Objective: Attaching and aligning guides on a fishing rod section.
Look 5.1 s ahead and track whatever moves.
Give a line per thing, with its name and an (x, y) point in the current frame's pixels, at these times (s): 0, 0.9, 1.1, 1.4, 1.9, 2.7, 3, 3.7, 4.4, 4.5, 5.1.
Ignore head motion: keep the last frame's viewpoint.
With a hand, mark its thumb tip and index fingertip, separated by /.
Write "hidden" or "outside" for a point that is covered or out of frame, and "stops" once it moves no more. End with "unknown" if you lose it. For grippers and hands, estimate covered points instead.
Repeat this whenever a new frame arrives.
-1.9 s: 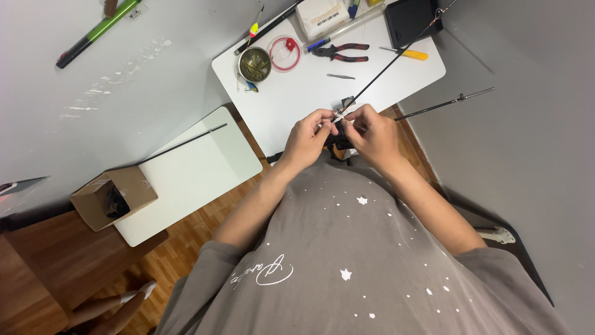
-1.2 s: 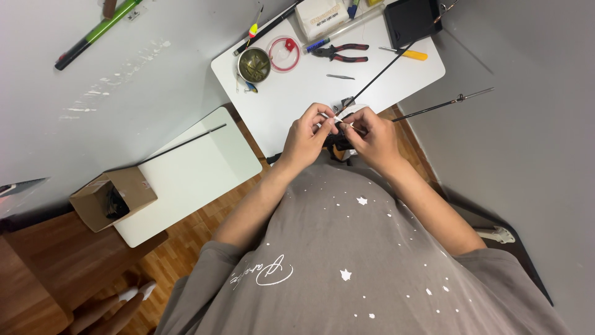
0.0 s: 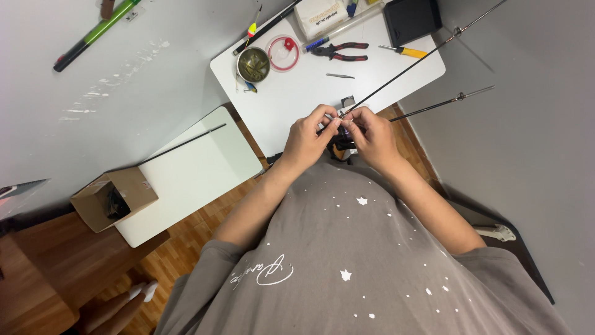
thin black fishing rod tip section with guides: (390, 80) (386, 83) (386, 84) (396, 87) (400, 90) (399, 95) (400, 95) (398, 93) (399, 94) (398, 94) (400, 90)
small white swab-like stick: (342, 120) (349, 120) (350, 118) (346, 118) (350, 121) (346, 121) (349, 120) (360, 115) (341, 122) (349, 116) (349, 115)
right hand: (346, 121)/(349, 120) (356, 123)/(357, 123) (355, 123)/(356, 122) (352, 124)/(354, 122) (355, 126)/(355, 124) (355, 125)/(356, 123) (356, 122)/(356, 122) (362, 115)/(365, 117) (347, 125)/(352, 123) (353, 119)/(360, 120) (357, 117)/(362, 117)

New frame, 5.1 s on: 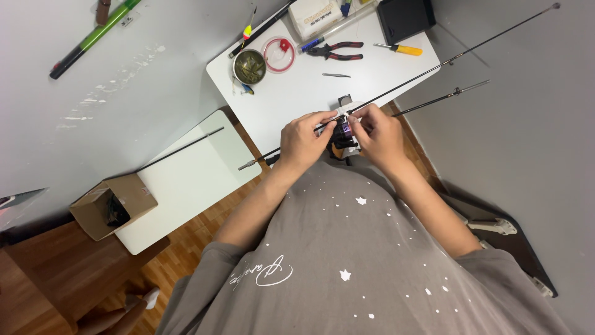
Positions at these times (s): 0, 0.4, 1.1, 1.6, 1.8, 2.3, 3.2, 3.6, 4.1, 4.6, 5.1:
thin black fishing rod tip section with guides: (396, 88) (383, 93) (368, 115) (343, 123) (341, 128) (321, 129) (320, 129) (321, 128) (324, 128) stops
small white swab-like stick: (346, 114) (405, 92) (422, 85) (385, 96) (382, 96) (405, 103) (383, 117) (373, 113) stops
left hand: (334, 122)/(335, 113) (323, 126)/(325, 117) (307, 131)/(309, 128) (352, 123)/(354, 109) (361, 125)/(366, 118) (347, 123)/(354, 115) (345, 122)/(356, 113) (346, 120)/(356, 111) (350, 118)/(356, 111) stops
right hand: (354, 117)/(359, 117) (406, 94)/(405, 99) (424, 87)/(420, 91) (388, 100)/(386, 101) (386, 101)/(382, 104) (400, 105)/(402, 104) (393, 117)/(392, 117) (376, 117)/(382, 116) (373, 120)/(379, 119) stops

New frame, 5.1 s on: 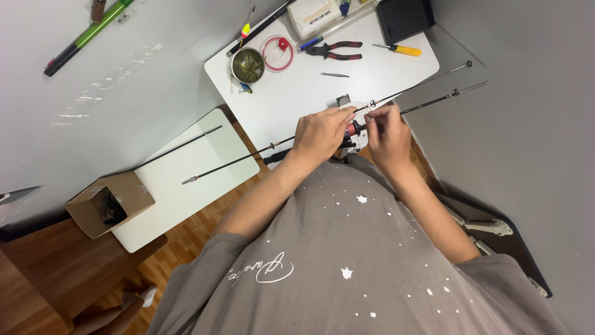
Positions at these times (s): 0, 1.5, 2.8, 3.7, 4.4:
thin black fishing rod tip section with guides: (324, 125) (327, 124) (319, 126) (316, 126) (312, 129)
small white swab-like stick: (368, 110) (382, 103) (376, 108) (375, 110) (374, 113)
right hand: (368, 116)/(376, 114) (381, 111)/(388, 110) (382, 113)/(386, 113) (383, 111)/(382, 109) (380, 112)/(380, 115)

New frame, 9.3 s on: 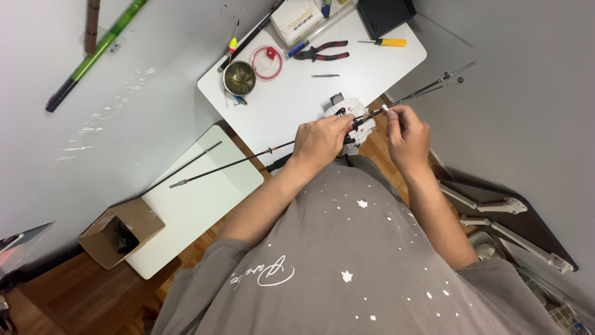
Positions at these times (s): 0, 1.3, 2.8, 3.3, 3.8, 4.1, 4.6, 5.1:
small white swab-like stick: (385, 108) (377, 111) (371, 110) (371, 110) (378, 106) (371, 108) stops
right hand: (390, 111)/(387, 113) (382, 112)/(383, 113) (376, 114)/(378, 115) (375, 116)/(377, 117) (381, 110)/(383, 110) (375, 111)/(378, 112) (369, 115)/(374, 117) (371, 115)/(376, 116)

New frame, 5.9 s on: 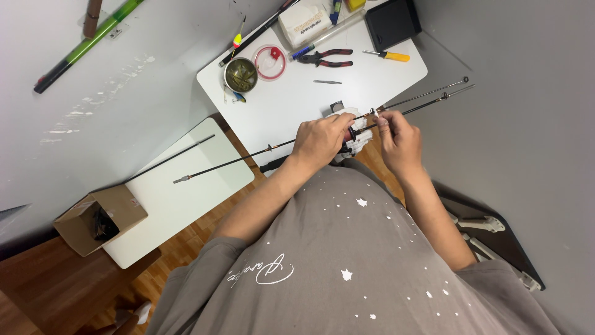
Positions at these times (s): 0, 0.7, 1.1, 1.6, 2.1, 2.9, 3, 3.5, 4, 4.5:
thin black fishing rod tip section with guides: (321, 130) (320, 131) (320, 131) (318, 133) (314, 133) (315, 134) (314, 134) (310, 133) stops
small white swab-like stick: (377, 114) (377, 113) (376, 114) (384, 110) (416, 101) (395, 107) (386, 111) (421, 98) (424, 98) (372, 114)
right hand: (379, 117)/(380, 118) (380, 116)/(382, 118) (380, 117)/(382, 118) (388, 114)/(390, 116) (419, 104)/(416, 109) (397, 112)/(397, 113) (388, 116)/(388, 118) (422, 103)/(418, 107) (421, 103)/(424, 110) (373, 117)/(375, 119)

